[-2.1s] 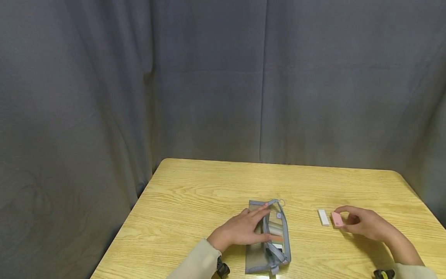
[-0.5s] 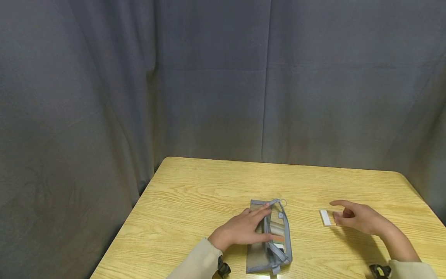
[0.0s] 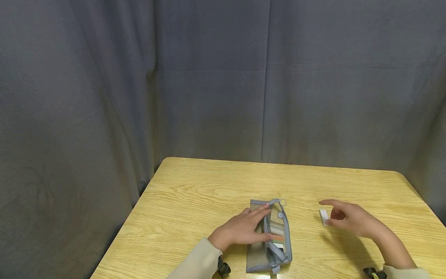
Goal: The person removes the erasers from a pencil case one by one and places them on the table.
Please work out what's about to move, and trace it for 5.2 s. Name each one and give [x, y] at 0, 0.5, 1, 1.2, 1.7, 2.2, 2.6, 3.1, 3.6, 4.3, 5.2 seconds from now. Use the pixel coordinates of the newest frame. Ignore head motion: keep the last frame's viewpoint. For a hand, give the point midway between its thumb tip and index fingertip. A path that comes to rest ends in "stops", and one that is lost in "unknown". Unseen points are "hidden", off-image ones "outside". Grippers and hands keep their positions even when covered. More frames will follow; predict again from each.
right hand: [317, 209] [306, 211] [298, 212] [295, 213] [289, 214] [284, 217] [281, 219] stops

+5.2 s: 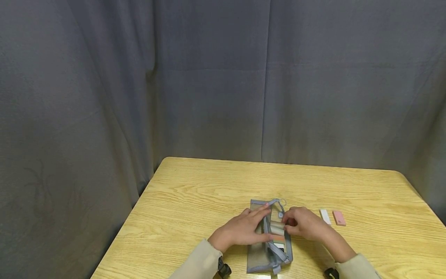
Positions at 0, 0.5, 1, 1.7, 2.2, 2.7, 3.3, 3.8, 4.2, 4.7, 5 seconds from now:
gray-brown eraser: [278, 225] [278, 224] [281, 222] [292, 219] [298, 219] [306, 221] [314, 224] [321, 229] [323, 230] [327, 232] [327, 234]
right hand: [280, 222] [280, 223] [283, 217] [295, 215] [300, 216] [308, 218] [316, 221] [323, 225] [325, 227] [328, 229] [329, 230]

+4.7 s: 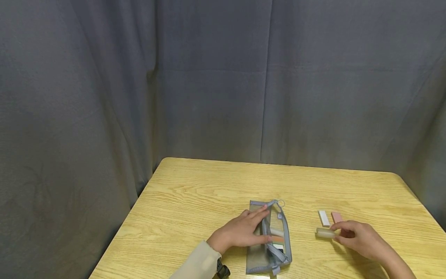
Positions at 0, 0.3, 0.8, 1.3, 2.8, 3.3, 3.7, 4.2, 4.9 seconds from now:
right hand: [327, 230] [327, 231] [327, 231] [326, 231] [304, 219] [299, 219] [295, 219] [290, 220] [285, 222]

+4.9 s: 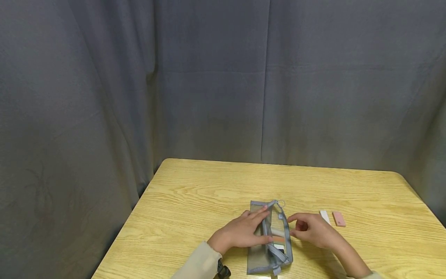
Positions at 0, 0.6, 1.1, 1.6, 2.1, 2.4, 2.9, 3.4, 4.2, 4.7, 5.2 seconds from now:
off-white translucent eraser: [278, 232] [278, 232] [278, 232] [278, 232] [279, 232] [279, 231] [282, 228] [289, 225] [304, 222] [313, 221] [323, 222]
right hand: [285, 222] [280, 225] [278, 227] [280, 230] [280, 229] [280, 227] [284, 224] [290, 222] [306, 218] [315, 217] [325, 220]

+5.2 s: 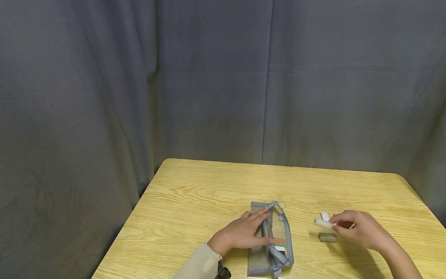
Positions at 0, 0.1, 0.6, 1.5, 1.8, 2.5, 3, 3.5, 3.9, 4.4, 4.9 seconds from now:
off-white translucent eraser: [324, 223] [326, 224] [335, 227] [344, 231] [347, 234] [349, 236] stops
right hand: [326, 222] [328, 222] [337, 224] [347, 229] [348, 231] [350, 231] [349, 231] [347, 225] [339, 222] [324, 219] [310, 220]

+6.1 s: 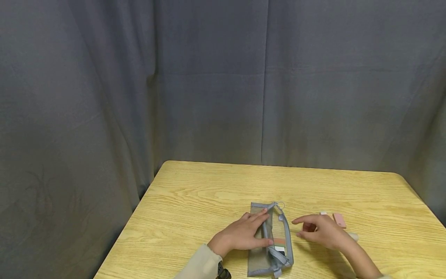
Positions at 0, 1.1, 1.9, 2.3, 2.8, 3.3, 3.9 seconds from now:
orange and green eraser: [279, 242] [279, 242] [280, 242] [280, 242] [280, 241] [283, 239] [289, 237]
right hand: [291, 223] [279, 233] [278, 238] [278, 239] [280, 236] [284, 232] [290, 231]

